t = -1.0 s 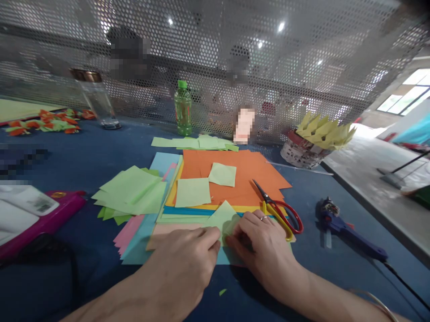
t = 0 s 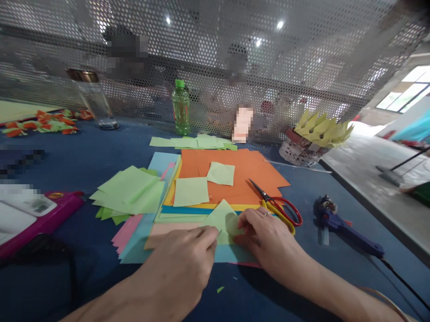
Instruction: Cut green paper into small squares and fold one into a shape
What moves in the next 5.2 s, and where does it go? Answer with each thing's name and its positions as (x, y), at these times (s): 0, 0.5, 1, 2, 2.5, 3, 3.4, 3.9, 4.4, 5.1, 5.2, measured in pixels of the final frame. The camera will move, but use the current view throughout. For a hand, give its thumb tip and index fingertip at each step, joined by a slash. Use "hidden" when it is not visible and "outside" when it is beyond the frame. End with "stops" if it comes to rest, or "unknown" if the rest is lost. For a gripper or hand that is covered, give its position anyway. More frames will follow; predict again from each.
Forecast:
left hand: (199, 257)/(211, 259) (201, 267)/(214, 260) (201, 257)/(212, 260) (215, 242)/(225, 247) (215, 247)/(228, 249) (222, 259)/(233, 251) (222, 260)/(231, 253) (222, 261)/(233, 251) stops
right hand: (245, 235)/(244, 233) (245, 237)/(244, 233) (259, 233)/(242, 230) (244, 244)/(237, 246) (241, 240)/(242, 246) (239, 232)/(243, 237) (236, 228)/(239, 231) stops

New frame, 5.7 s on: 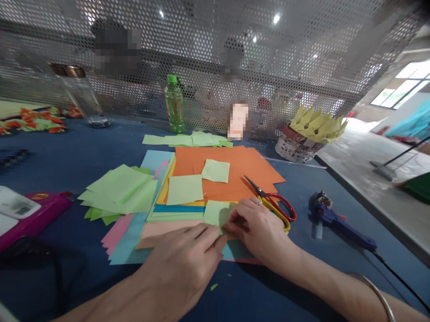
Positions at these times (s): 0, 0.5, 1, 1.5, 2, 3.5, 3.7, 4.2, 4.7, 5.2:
left hand: (214, 252)/(223, 249) (214, 249)/(224, 246) (217, 253)/(224, 250) (218, 253)/(224, 249) (218, 253)/(223, 254) (201, 231)/(214, 229) (199, 232)/(217, 226) (201, 240)/(221, 237) (200, 243)/(218, 241) (200, 240)/(217, 238)
right hand: (228, 225)/(235, 226) (227, 228)/(236, 220) (237, 223)/(240, 218) (226, 231)/(237, 218) (240, 213)/(235, 204) (240, 227)/(234, 237) (237, 235)/(230, 243) (230, 231)/(234, 237) (230, 224)/(233, 230) (229, 224)/(232, 229)

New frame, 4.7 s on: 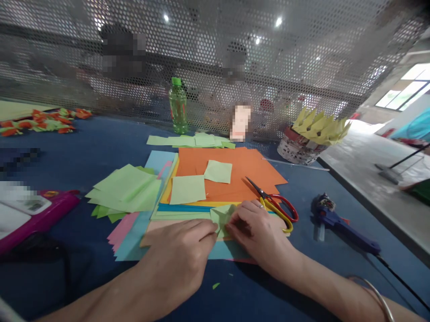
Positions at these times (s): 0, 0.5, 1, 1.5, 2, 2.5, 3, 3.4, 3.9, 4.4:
light green folded paper square: (222, 221) (221, 220) (222, 220) (222, 220) (224, 221) (224, 220) (228, 221) (229, 221) (231, 224) (228, 225)
left hand: (203, 242)/(220, 240) (203, 239)/(219, 238) (203, 241)/(228, 235) (209, 241)/(218, 246) (203, 253)/(215, 253) (203, 263)/(216, 251) (202, 261)/(214, 251) (205, 248)/(223, 241) (214, 246)/(232, 237) (209, 250)/(225, 246)
right hand: (232, 224)/(235, 230) (231, 224)/(234, 229) (232, 224)/(235, 230) (232, 223)/(235, 230) (235, 223)/(238, 221) (231, 225)/(237, 223) (250, 222)/(245, 216) (258, 215)/(237, 210) (246, 230)/(240, 236) (246, 228)/(236, 229)

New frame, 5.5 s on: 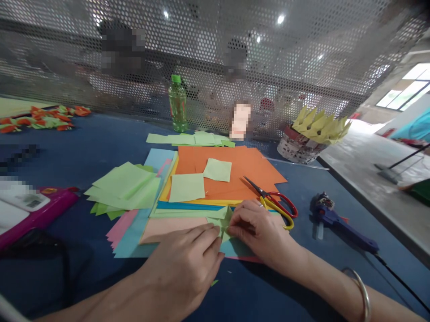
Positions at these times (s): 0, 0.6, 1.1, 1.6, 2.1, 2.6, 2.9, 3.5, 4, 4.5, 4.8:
left hand: (222, 251)/(226, 248) (220, 253)/(225, 248) (222, 255)/(225, 253) (221, 253)/(228, 248) (222, 250)/(227, 247) (222, 249)/(225, 248) (222, 253)/(222, 250) (223, 255)/(222, 253) (224, 254)/(221, 255) (206, 228)/(225, 217) (211, 235)/(226, 226)
right hand: (231, 229)/(236, 231) (232, 226)/(234, 230) (232, 224)/(234, 231) (233, 224)/(235, 231) (233, 224)/(235, 232) (239, 229)/(240, 221) (245, 227)/(242, 219) (248, 225)/(239, 231) (251, 219)/(239, 229) (244, 227)/(234, 227) (225, 254)/(226, 236)

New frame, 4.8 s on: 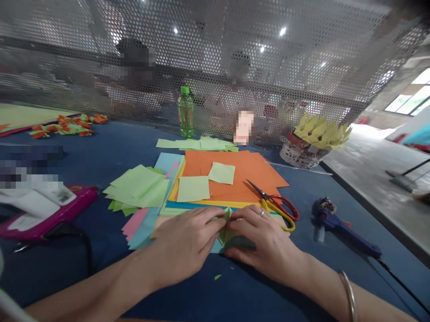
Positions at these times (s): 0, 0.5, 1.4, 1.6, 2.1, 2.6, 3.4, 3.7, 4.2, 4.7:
light green folded paper square: (226, 225) (227, 225) (231, 219) stops
left hand: (215, 232)/(229, 225) (211, 229)/(225, 222) (225, 242)/(232, 236) (225, 243)/(231, 239) (225, 246)/(233, 244) (226, 243)/(234, 243) (226, 246)/(237, 236) (231, 254)/(235, 241) (231, 254)/(234, 242) (231, 251)/(233, 243)
right hand: (228, 251)/(229, 234) (226, 252)/(227, 230) (245, 224)/(240, 233) (248, 226)/(241, 233) (242, 238)/(245, 240) (245, 228)/(248, 234) stops

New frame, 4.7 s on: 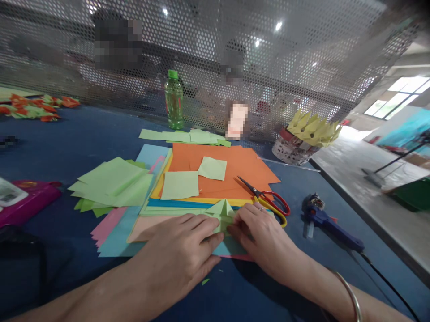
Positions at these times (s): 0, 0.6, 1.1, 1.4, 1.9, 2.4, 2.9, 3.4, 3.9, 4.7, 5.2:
right hand: (236, 226)/(240, 232) (242, 224)/(243, 226) (229, 230)/(243, 221) (243, 229)/(244, 220) (244, 222)/(244, 218) (240, 217)/(235, 209) (235, 220)/(233, 207) (237, 217)/(232, 207) (240, 215)/(234, 209) (230, 217)/(227, 199) (247, 209)/(232, 198)

